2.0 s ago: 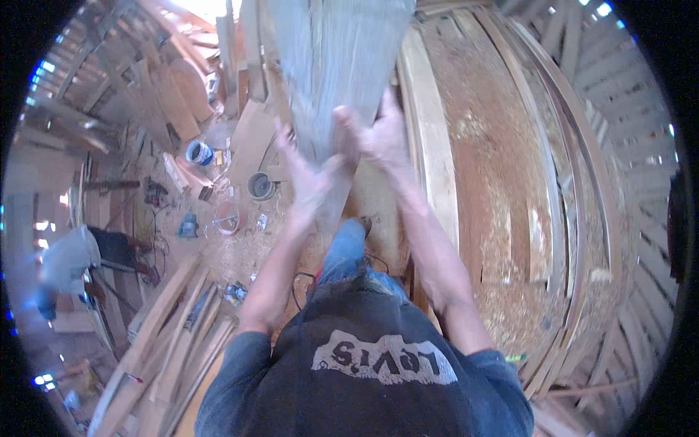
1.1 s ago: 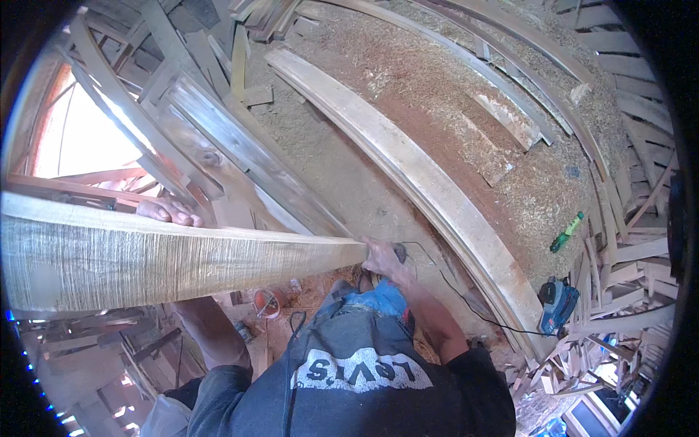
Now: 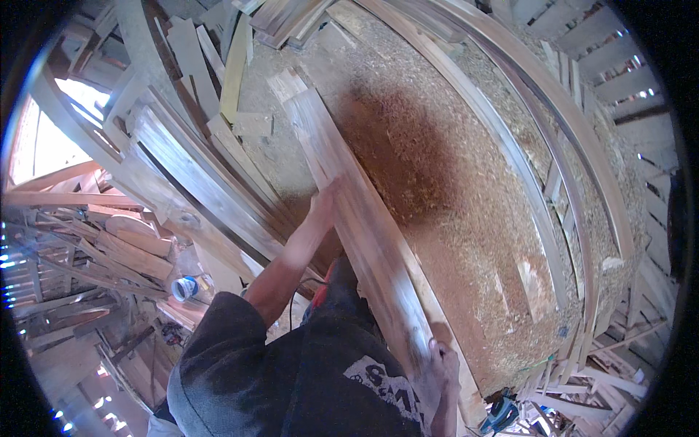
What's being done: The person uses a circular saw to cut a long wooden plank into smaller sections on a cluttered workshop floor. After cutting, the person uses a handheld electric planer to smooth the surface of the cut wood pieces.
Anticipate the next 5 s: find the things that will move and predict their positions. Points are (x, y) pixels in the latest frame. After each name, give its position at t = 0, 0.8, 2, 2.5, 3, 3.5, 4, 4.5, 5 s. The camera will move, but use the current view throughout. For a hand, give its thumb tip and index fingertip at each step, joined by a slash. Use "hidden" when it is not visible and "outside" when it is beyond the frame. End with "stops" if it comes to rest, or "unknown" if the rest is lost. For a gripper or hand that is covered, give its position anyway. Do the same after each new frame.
long grey-streaked wooden plank: (358, 219) (376, 245) (461, 380) (457, 381) (457, 381) (439, 345) (401, 274) (429, 310) (437, 313)
left hand: (337, 176)/(344, 176) (326, 131)/(286, 133) (475, 376)/(473, 362) (468, 377)/(465, 368) (467, 388)/(466, 380) (414, 273)/(375, 263) (386, 231)/(344, 219) (445, 292)/(454, 267) (481, 325)/(480, 310)
right hand: (432, 342)/(434, 353) (549, 362)/(555, 354) outside (459, 419)/(462, 406) (446, 422)/(444, 412) (462, 405)/(472, 398) (469, 375)/(481, 375) (427, 411)/(428, 413) (397, 402)/(396, 402)

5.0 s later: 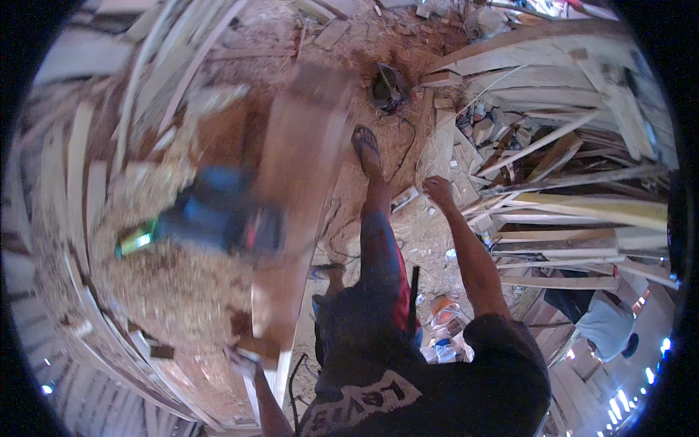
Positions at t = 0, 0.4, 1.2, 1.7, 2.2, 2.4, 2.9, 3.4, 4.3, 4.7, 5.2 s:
long grey-streaked wooden plank: (262, 382) (268, 372) (280, 351) (256, 393) (261, 405) stops
orange circular saw: (387, 87) (388, 90) (416, 92) (465, 166) (441, 275) (285, 337) (273, 363) (258, 363) (261, 350) (261, 347) (264, 344)
left hand: (228, 348)/(225, 342) (228, 325)/(220, 333) (258, 340)/(248, 346) (270, 339)/(248, 347) (416, 365)/(399, 345) (317, 368)/(293, 367) (341, 320)/(330, 318) (285, 352)/(296, 352) (282, 351)/(292, 349) (281, 349)/(292, 351) (278, 354)/(291, 353)
right hand: (422, 186)/(424, 182) (380, 133)/(380, 130) (407, 115)/(400, 106) (476, 161)/(471, 145) (464, 361)/(475, 362) (334, 425)/(313, 418) (276, 395)/(263, 382) (263, 390)/(251, 373) (267, 367)/(259, 357) (268, 361)/(259, 351) (272, 350)/(263, 342)

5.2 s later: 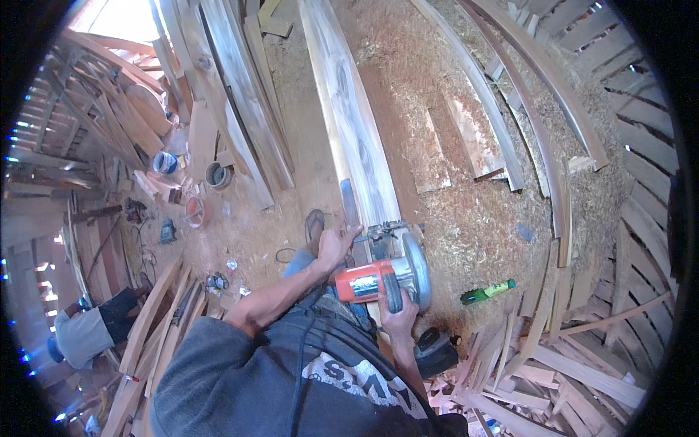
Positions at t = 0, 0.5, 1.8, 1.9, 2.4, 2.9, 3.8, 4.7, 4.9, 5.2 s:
long grey-streaked wooden plank: (352, 115) (359, 135) (360, 133) (360, 133) (360, 127) (358, 122) (351, 112) (350, 107) stops
orange circular saw: (384, 275) (383, 265) (379, 242) (378, 241) (375, 229) (373, 218) (370, 199) (365, 186) (364, 181) (363, 174)
left hand: (361, 229)/(342, 208) (349, 178)/(350, 132) unknown
right hand: (380, 294)/(389, 294) (378, 286)/(388, 288) (372, 260)/(381, 259) (373, 257)/(379, 257) (369, 246)/(378, 244) (366, 234)/(376, 231) (363, 219)/(373, 221) (356, 207)/(369, 209) (357, 202)/(368, 205) (358, 195)/(368, 199)

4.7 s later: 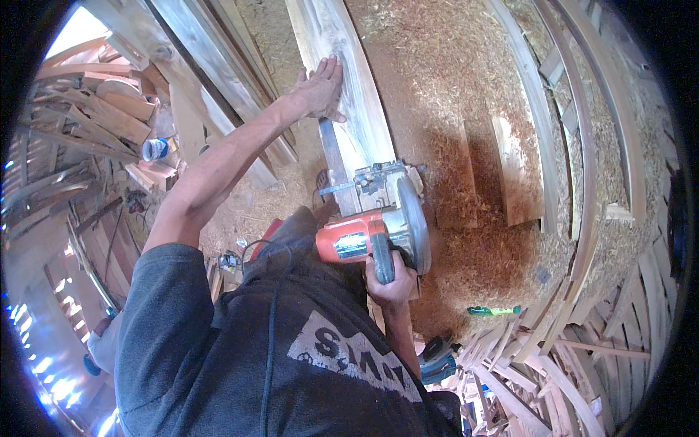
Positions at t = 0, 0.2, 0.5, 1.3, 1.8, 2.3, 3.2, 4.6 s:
long grey-streaked wooden plank: (355, 112) (353, 107) (351, 104) (339, 81) (331, 67) (331, 58) (322, 22) (298, 2)
orange circular saw: (377, 229) (376, 225) (375, 217) (369, 198) (368, 188) (367, 179) (360, 154) (353, 117)
right hand: (366, 260)/(381, 259) (367, 254)/(380, 258) (368, 247)/(380, 252) (362, 226)/(376, 232) (362, 217)/(373, 217) (361, 206)/(370, 205) (354, 186)/(365, 186) (343, 145)/(358, 144)

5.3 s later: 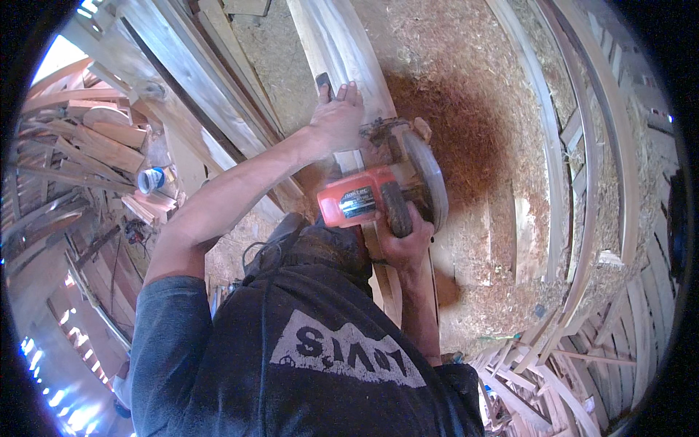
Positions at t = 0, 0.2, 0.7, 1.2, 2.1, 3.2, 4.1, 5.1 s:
long grey-streaked wooden plank: (370, 107) (371, 105) (320, 58) stops
orange circular saw: (384, 186) (383, 180) (379, 161) (374, 141) (363, 114) (353, 81) (347, 61) (337, 42)
left hand: (366, 145)/(353, 91) (363, 139)/(354, 103) (356, 114)/(357, 108) (355, 95)/(359, 68) (344, 86)/(326, 57) (332, 45)/(332, 37) (329, 36)/(327, 23) (324, 20)/outside
right hand: (379, 214)/(392, 208) (380, 204)/(393, 197) (375, 181)/(385, 170) (370, 159)/(380, 148) (357, 125)/(368, 115) (345, 86)/(356, 77) (340, 64)/(350, 59) (330, 40)/(340, 35)

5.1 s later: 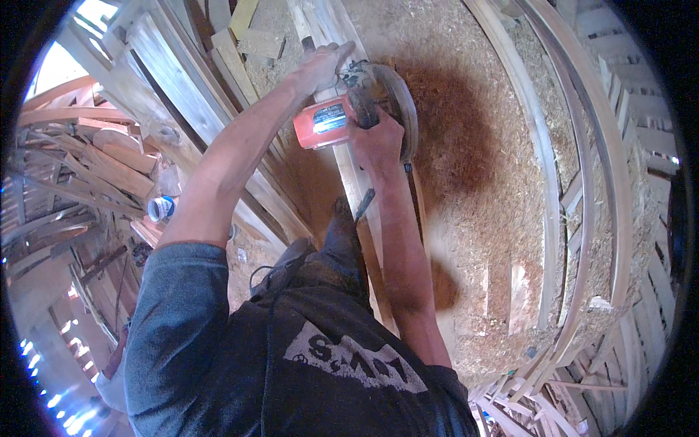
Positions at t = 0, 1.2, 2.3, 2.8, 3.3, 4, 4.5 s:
orange circular saw: (356, 113) (336, 84) (333, 59) (328, 49) (325, 41) (318, 28) (315, 21)
left hand: (342, 81)/(351, 44) (324, 48)/(314, 43) (320, 29)/(315, 26) (323, 12)/(313, 19) (314, 13)/(312, 5) (306, 6)/outside (306, 1)/outside
right hand: (353, 118)/(361, 111) (330, 87)/(343, 81) (326, 58)/(336, 54) (322, 43)/(332, 43) (318, 33)/(327, 32) (310, 20)/(319, 20) (307, 11)/(315, 12)

